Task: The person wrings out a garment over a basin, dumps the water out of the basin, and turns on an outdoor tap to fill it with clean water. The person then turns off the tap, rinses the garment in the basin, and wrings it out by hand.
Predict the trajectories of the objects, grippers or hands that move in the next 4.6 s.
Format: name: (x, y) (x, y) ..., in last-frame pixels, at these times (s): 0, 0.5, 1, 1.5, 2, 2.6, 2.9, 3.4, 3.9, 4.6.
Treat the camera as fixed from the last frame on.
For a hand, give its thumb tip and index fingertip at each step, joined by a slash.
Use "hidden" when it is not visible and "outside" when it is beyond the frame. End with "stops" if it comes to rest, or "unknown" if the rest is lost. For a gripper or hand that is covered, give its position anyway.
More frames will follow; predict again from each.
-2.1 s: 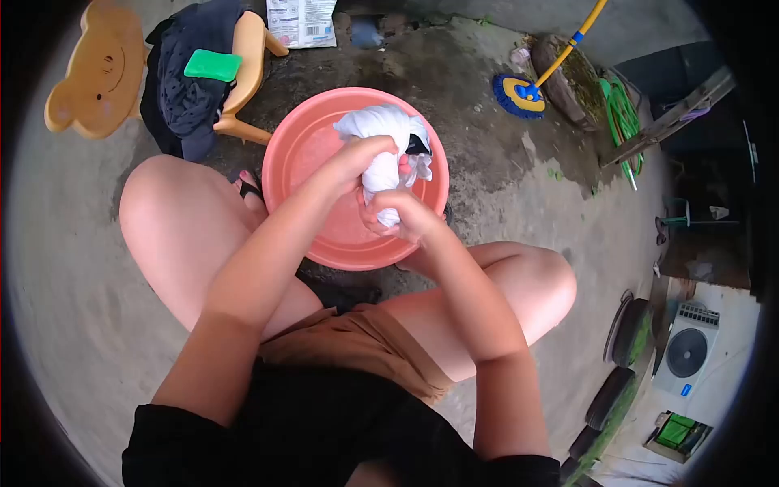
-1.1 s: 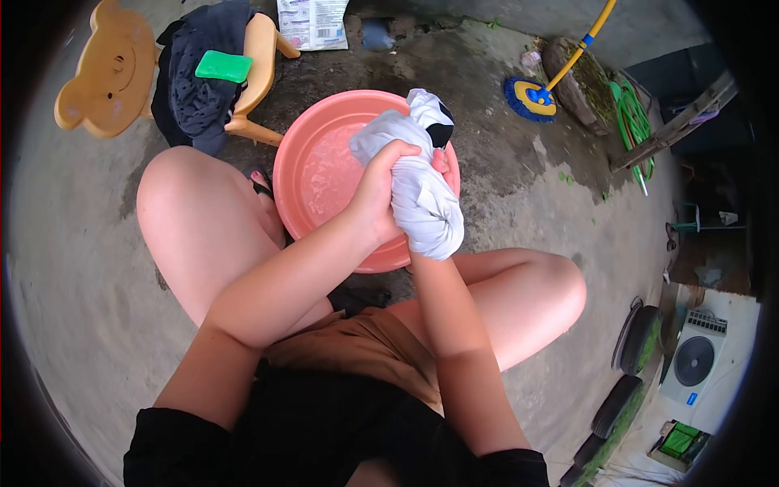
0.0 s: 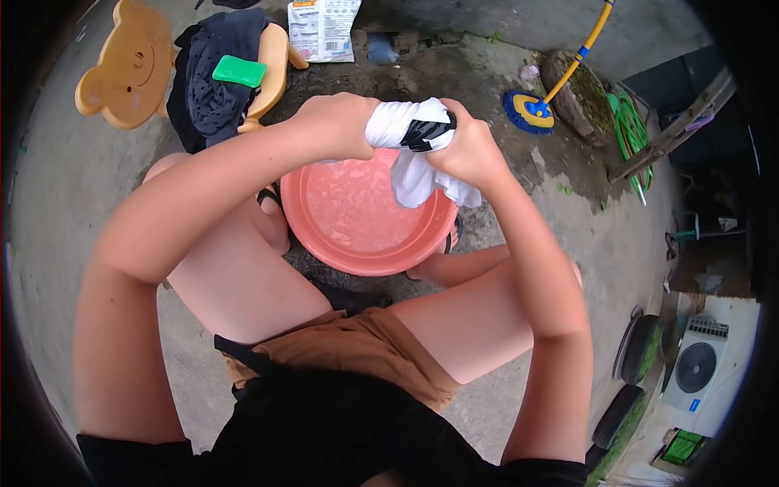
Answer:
white garment with black print: (411, 136) (409, 149) (420, 117) (433, 76) (420, 61) (384, 66) (381, 67) (387, 71) (411, 58) (417, 69)
left hand: (364, 152)/(371, 124) (389, 105)/(400, 84) (394, 94)/(395, 62) (404, 101)/(417, 82) (407, 70)/(418, 92) (412, 92)/(429, 119) (413, 98)/(422, 123) (417, 101)/(432, 120) (441, 147)/(441, 139) (438, 147)/(432, 127)
right hand: (433, 143)/(443, 113) (421, 150)/(407, 136) (421, 125)/(420, 118) (437, 100)/(434, 93) (422, 86)/(429, 76) (397, 91)/(424, 69) (397, 95)/(420, 73) (409, 95)/(430, 74) (429, 85)/(433, 70) (419, 87)/(441, 86)

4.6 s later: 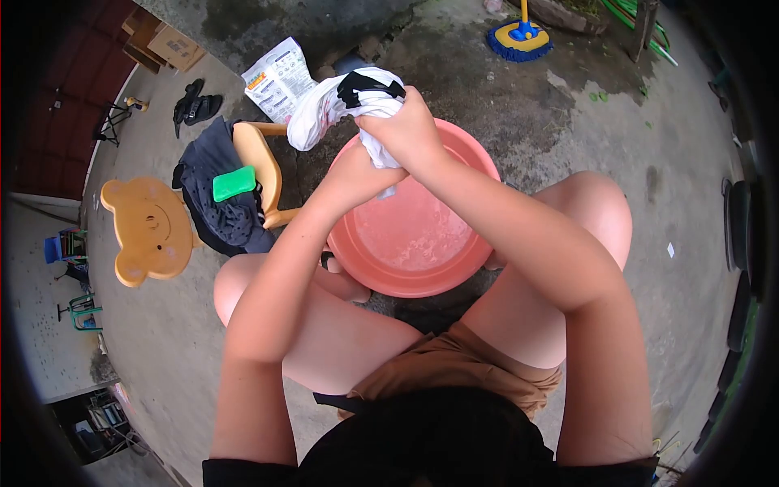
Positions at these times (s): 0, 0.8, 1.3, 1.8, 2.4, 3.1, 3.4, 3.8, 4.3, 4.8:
white garment with black print: (347, 103) (302, 181) (319, 203) (322, 204) (292, 194) (299, 192) stops
pink plastic basin: (411, 212) (411, 212) (414, 205) (414, 206) (410, 191) (405, 150) stops
left hand: (412, 166)/(403, 144) (295, 144)/(310, 154) (331, 170)/(335, 181) (330, 164)/(335, 177) (292, 153)/(303, 159) (305, 157)/(305, 164) (310, 155)/(308, 164) stops
right hand: (361, 118)/(386, 97) (415, 228)/(409, 231) (430, 281)/(434, 308) (430, 278)/(423, 286) (437, 255)/(430, 260) (440, 128)/(437, 136) (433, 113)/(432, 121) (439, 108)/(437, 117) stops

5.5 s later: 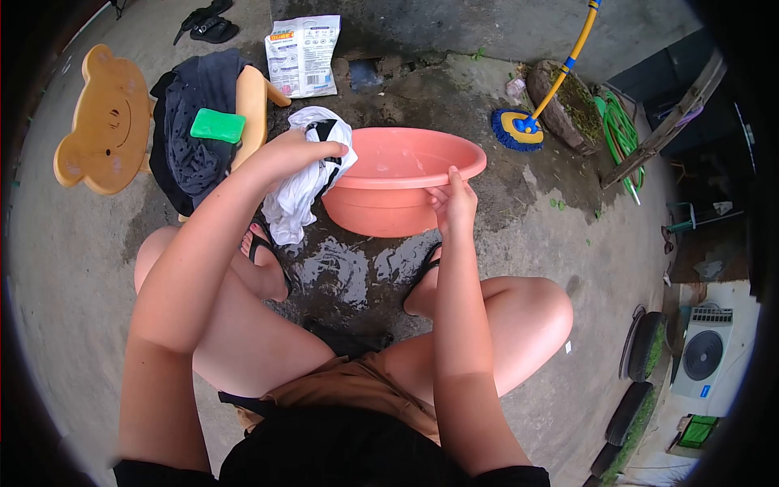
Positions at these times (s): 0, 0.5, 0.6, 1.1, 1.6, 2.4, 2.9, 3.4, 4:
pink plastic basin: (398, 179) (398, 180) (398, 180) (398, 179) (398, 179) (400, 174) (396, 165) (394, 158) (437, 151)
right hand: (455, 169)/(446, 171) (455, 168)/(446, 171) (455, 169)/(445, 170) (455, 169)/(446, 171) (455, 169)/(446, 170) (458, 149)/(452, 157) (448, 128)/(443, 137) (433, 112)/(433, 120) (466, 105)/(470, 111)

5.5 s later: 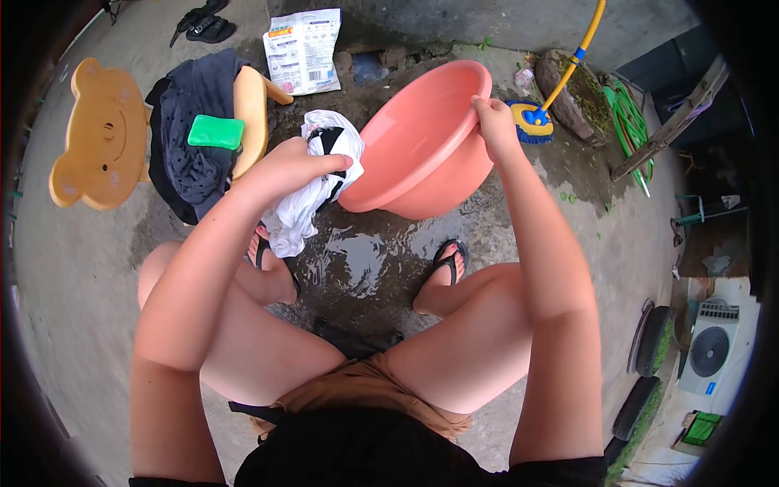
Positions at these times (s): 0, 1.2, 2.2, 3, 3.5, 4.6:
white garment with black print: (310, 191) (374, 163) (487, 157) (534, 164) (485, 105) (475, 118)
pink plastic basin: (421, 141) (438, 192) stops
left hand: (347, 163)/(334, 166) (379, 109)/(386, 121) (390, 170)/(391, 143) (464, 150)/(454, 129) (416, 70)/(408, 79) (397, 153)/(383, 128)
right hand: (474, 98)/(469, 105) (396, 205)/(396, 199) (607, 115)/(589, 125) (587, 94)/(573, 110) (594, 95)/(574, 95) (537, 92)/(517, 89)

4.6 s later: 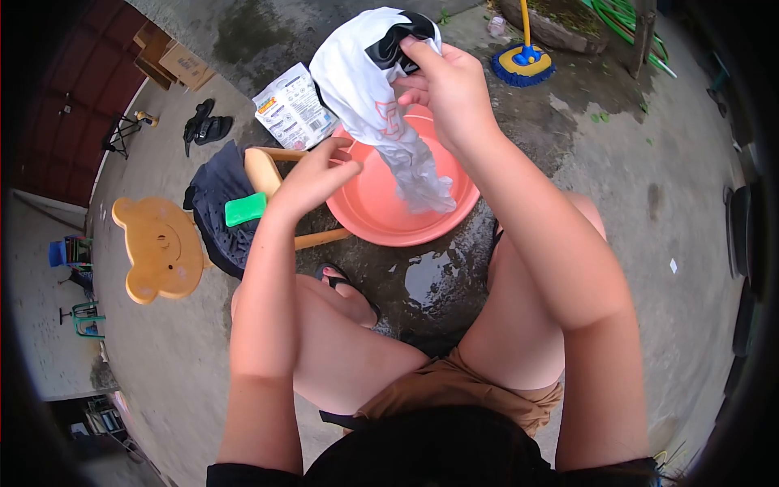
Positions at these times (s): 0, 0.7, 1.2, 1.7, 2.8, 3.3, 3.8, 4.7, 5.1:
white garment with black print: (375, 103) (369, 138) (362, 157) (409, 153) (376, 165) (378, 152) (408, 167) (365, 163) (388, 148)
left hand: (358, 163)/(349, 148) (319, 113)/(334, 112) (292, 114)/(314, 99) (372, 153)/(372, 164) (312, 114)/(338, 108) (304, 106)/(336, 97) (402, 171)/(386, 174) (278, 117)/(299, 118) (262, 128)/(260, 137)
right hand: (408, 44)/(395, 55) (391, 112)/(394, 103) (408, 155)/(412, 154) (437, 49)/(416, 66) (404, 174)/(408, 163) (390, 118)/(392, 126) (393, 85)/(382, 98) (424, 116)/(427, 122) (467, 27)/(464, 48)

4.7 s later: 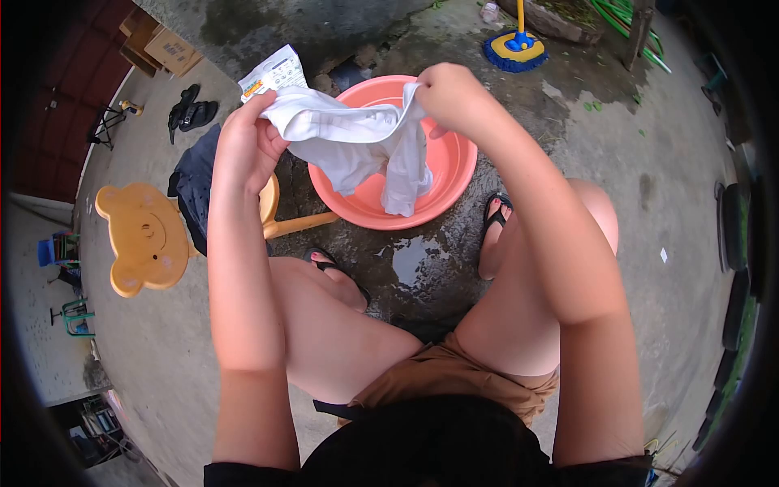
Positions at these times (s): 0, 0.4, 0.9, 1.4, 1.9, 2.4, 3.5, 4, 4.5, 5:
white garment with black print: (359, 140) (385, 123) (393, 109) (386, 116) (383, 139) (325, 131) (268, 11) outside (246, 5) (320, 103)
left hand: (268, 92)/(289, 93) (250, 103)/(248, 115) (277, 102)/(278, 81) (297, 89)/(270, 84) (328, 85)/(335, 80) (331, 78)/(337, 67) outside outside outside (220, 11)/(237, 1)
right hand: (421, 92)/(424, 99) (471, 3)/(467, 24) outside/(491, 8) (481, 14)/(486, 21) (456, 65)/(464, 69) unknown

